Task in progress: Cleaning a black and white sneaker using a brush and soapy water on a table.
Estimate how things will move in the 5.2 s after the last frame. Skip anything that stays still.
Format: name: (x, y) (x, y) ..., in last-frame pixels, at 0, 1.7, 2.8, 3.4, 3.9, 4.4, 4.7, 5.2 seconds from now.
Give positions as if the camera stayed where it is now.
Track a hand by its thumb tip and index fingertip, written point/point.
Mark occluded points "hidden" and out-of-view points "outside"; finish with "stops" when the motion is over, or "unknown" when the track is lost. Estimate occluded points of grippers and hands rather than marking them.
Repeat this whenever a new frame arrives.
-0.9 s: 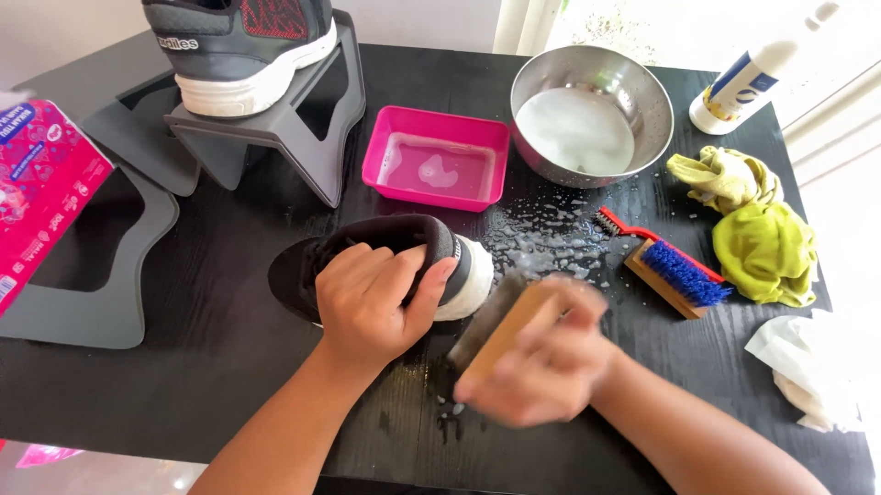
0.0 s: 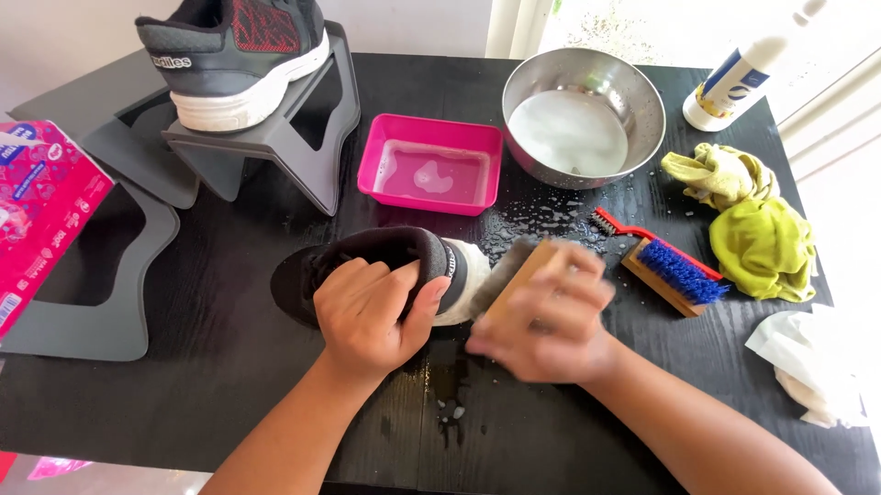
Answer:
wooden brush with dark bristles: (513, 290) (497, 302) (520, 268) (504, 305) (534, 245) (476, 322) (482, 315) (505, 311)
left hand: (437, 282)/(425, 271) (449, 277)/(425, 279) (442, 289)/(433, 277) (447, 285)/(422, 280) (442, 274)/(418, 274) (437, 267)/(414, 273) (434, 265)/(413, 271) (443, 296)/(428, 289)
right hand: (474, 339)/(482, 341) (462, 352)/(485, 343) (492, 322)/(495, 296) (464, 353)/(458, 360) (484, 288)/(509, 263) (464, 353)/(437, 371) (443, 332)/(432, 341) (484, 376)/(487, 370)

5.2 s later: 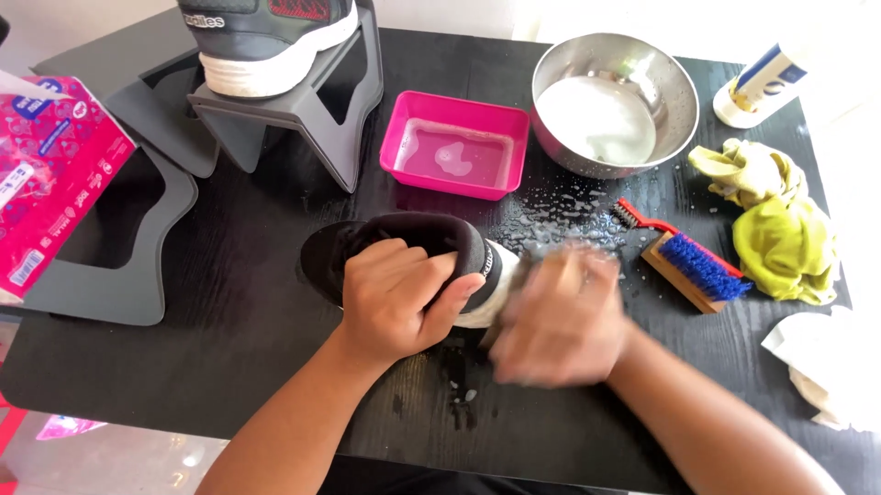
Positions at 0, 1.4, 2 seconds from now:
black sneaker with white sole: (407, 267) (411, 266) (424, 251)
wooden brush with dark bristles: (530, 296) (671, 222) (571, 277)
left hand: (473, 275)/(455, 268) (507, 306)/(494, 265) (505, 224)/(463, 228)
right hand: (504, 359)/(508, 353) (750, 213)/(659, 196) (525, 301)/(545, 296)

